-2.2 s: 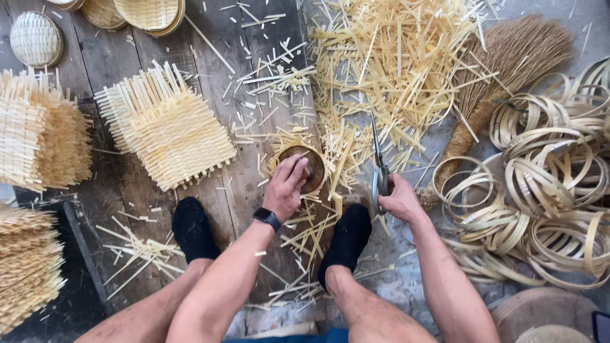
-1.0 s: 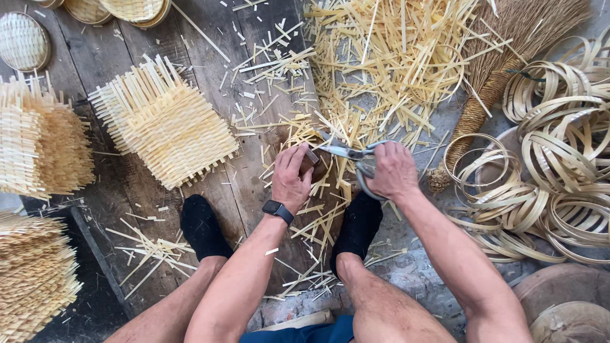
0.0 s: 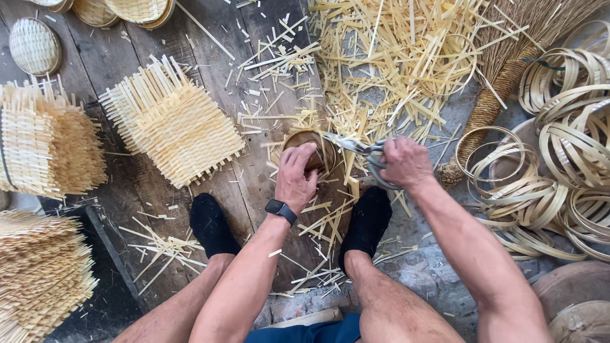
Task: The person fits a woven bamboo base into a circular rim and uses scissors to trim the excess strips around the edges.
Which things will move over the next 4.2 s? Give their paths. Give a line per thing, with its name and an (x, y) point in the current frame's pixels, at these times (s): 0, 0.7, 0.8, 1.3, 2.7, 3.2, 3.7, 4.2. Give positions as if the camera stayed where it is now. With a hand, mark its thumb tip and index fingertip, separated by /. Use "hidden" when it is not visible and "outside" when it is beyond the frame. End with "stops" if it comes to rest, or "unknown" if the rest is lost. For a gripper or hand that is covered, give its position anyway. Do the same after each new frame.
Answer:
large metal scissors: (364, 151) (350, 145) (353, 147) (362, 144) (396, 121) stops
round wooden mold with knob: (308, 155) (309, 155) (306, 154) (308, 153) (318, 165) (318, 165) (317, 160) (322, 186)
thin bamboo ring: (308, 154) (309, 154) (306, 154) (308, 153) (314, 160) (317, 170) (315, 159) (322, 161)
left hand: (314, 172)/(313, 145) (318, 169)/(323, 153) (312, 173)/(314, 145) (312, 175)/(315, 146) (300, 138)/(295, 137) (305, 139)/(304, 144) (297, 170)/(302, 170) (315, 164)/(315, 156)
right hand: (377, 153)/(394, 152) (369, 160)/(384, 147) (375, 154)/(386, 149) (384, 146)/(396, 147) (349, 157)/(354, 149) (337, 161)/(339, 164) (337, 166)/(339, 171) (318, 181)/(323, 177)

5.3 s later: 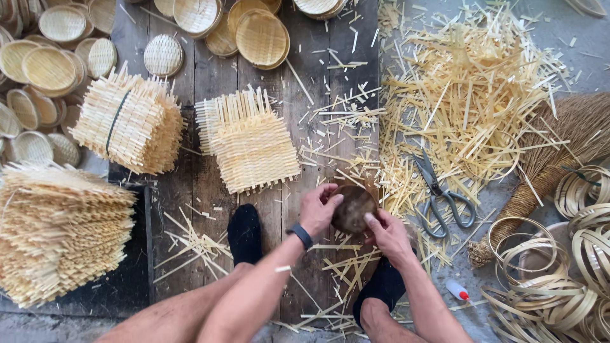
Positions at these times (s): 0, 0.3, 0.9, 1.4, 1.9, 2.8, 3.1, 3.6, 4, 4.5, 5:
woven bamboo mat: (255, 152) (258, 147) (352, 196) (345, 194) (349, 196) (351, 190) stops
thin bamboo ring: hidden hidden hidden hidden hidden (518, 160) (530, 148) (437, 212) (407, 249) (400, 203) (392, 227)
left hand: (340, 199)/(338, 188) (264, 176)/(264, 152) (343, 230)/(348, 222) (327, 202)/(316, 191) (329, 203)/(325, 194) (312, 185)/(295, 170) (313, 174)/(303, 162) (397, 180)/(404, 183) (391, 181)/(392, 213) (359, 169)/(367, 190) (378, 190)/(368, 195)
right hand: (370, 214)/(361, 214) (367, 213)/(361, 217) (395, 206)/(383, 206) (372, 208)/(377, 206) (373, 216)/(377, 211) (479, 192)/(491, 180) (499, 189)/(501, 191) (411, 232)/(428, 217) (404, 220)/(401, 212) (424, 204)/(413, 194) (409, 203)/(412, 230)

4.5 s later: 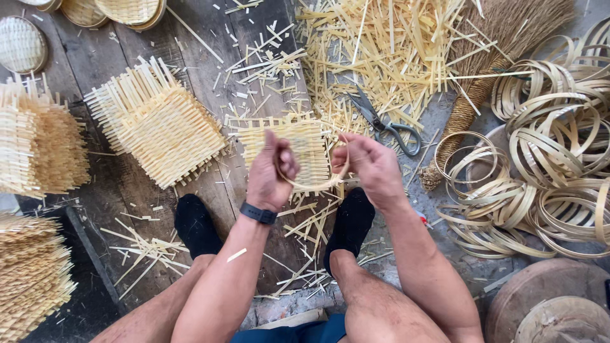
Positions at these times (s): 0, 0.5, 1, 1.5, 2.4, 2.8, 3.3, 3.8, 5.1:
woven bamboo mat: (286, 151) (286, 151) (286, 151) (286, 151) (286, 151) (286, 151) (286, 151) (286, 151) (301, 160)
thin bamboo ring: (313, 162) (315, 187) (309, 183) (311, 207) (293, 171) (289, 166) (292, 162) (292, 162) (298, 162)
left hand: (275, 132)/(291, 152) (304, 148)/(296, 157) (288, 147)/(283, 163) (300, 165)/(288, 176) (265, 166)/(264, 158) (264, 162)/(262, 155) (268, 160)/(264, 151) (268, 159)/(262, 152) (297, 132)/(295, 130)
right hand: (348, 153)/(337, 144) (338, 154)/(347, 181) (340, 155)/(350, 183) (337, 171)/(348, 196) (318, 156)/(320, 156) (316, 160)/(316, 154) (318, 155)/(321, 153) (316, 157)/(320, 154) (295, 180)/(297, 194)

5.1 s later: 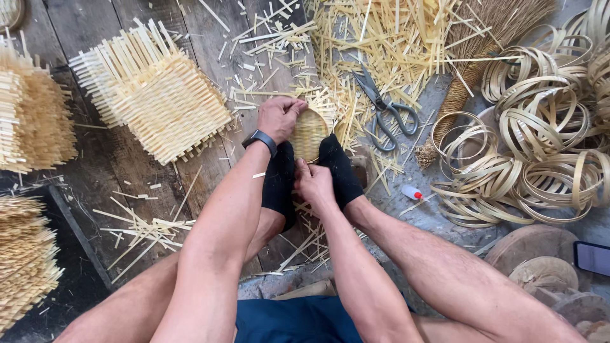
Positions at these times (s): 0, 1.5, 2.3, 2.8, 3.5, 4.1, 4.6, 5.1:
large metal scissors: (379, 105) (378, 112) (359, 129) (366, 124) (357, 119) (363, 123) (365, 121) (360, 126)
round wooden mold with knob: hidden (306, 142) (313, 128) (314, 125) (316, 126) (310, 126) stops
woven bamboo mat: (308, 132) (316, 133) (322, 113) (326, 111) (329, 114) hidden hidden hidden
thin bamboo ring: (305, 135) (310, 141) (317, 125) (319, 121) (321, 122) (316, 122) stops
left hand: (304, 103)/(301, 102) (313, 149)/(312, 122) (321, 135)/(314, 110) (320, 136)/(324, 112) (323, 138)/(318, 113) (321, 141)/(320, 116) (323, 138)/(318, 118) (314, 141)/(317, 114)
right hand: (303, 154)/(303, 168) (386, 140)/(397, 124) (372, 137)/(384, 133) (382, 127)/(392, 125) (373, 128)/(386, 124) (375, 130)/(388, 124) (369, 141)/(389, 127) (370, 133)/(382, 130)

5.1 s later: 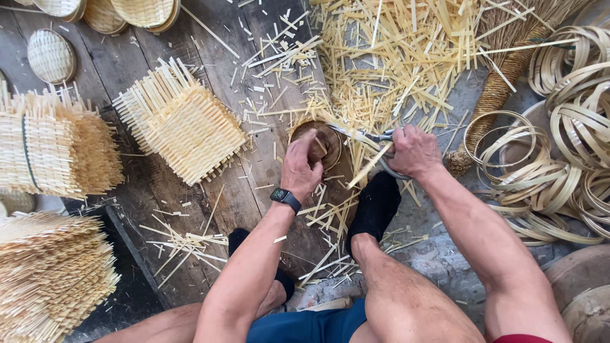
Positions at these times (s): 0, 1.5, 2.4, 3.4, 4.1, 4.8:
large metal scissors: (370, 141) (358, 136) (411, 104) stops
round wooden mold with knob: (315, 146) (323, 149) (326, 160) (319, 159) (349, 158) (309, 160)
thin bamboo ring: (315, 145) (324, 148) (325, 155) (319, 158) (277, 149) hidden
left hand: (316, 161)/(317, 136) (311, 158)/(331, 143) (310, 136)/(310, 133) (301, 162)/(300, 152) (252, 120)/(256, 123) (282, 152)/(270, 135)
right hand: (384, 147)/(399, 142) (381, 146)/(393, 136) (343, 149)/(347, 149) (342, 160)/(348, 164) (365, 155)/(355, 162) (331, 157)/(326, 156)

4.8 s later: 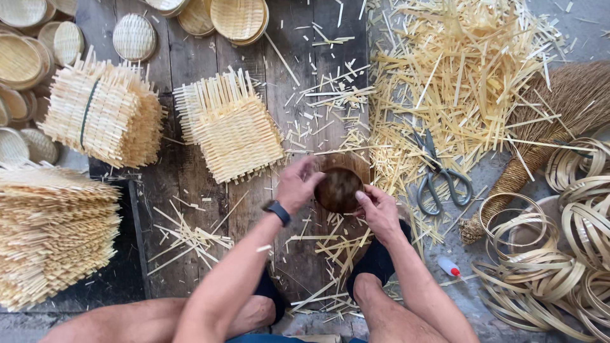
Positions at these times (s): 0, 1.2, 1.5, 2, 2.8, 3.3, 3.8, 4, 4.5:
woven bamboo mat: (237, 138) (228, 107) (337, 171) (204, 98) (213, 127) stops
woven bamboo mat: hidden hidden (346, 175) (337, 172) (344, 174) (366, 174) stops
thin bamboo ring: (513, 218) (513, 218) (513, 218) (513, 218) (513, 218) (531, 216) (506, 165) (489, 160) (420, 221)
left hand: (317, 176)/(310, 158) (240, 132)/(240, 128) (333, 204)/(341, 196) (223, 138)/(212, 126) (313, 179)/(308, 170) (296, 164)/(281, 152) (317, 153)/(309, 142) (383, 184)/(385, 164) (394, 183)/(398, 192)
right hand: (361, 192)/(356, 190) (376, 191)/(368, 192) (385, 185)/(371, 183) (362, 193)/(364, 194) (363, 187)/(369, 184) (475, 211)/(489, 207) (490, 179)/(488, 179) (510, 177)/(496, 177) (414, 199)/(421, 185)

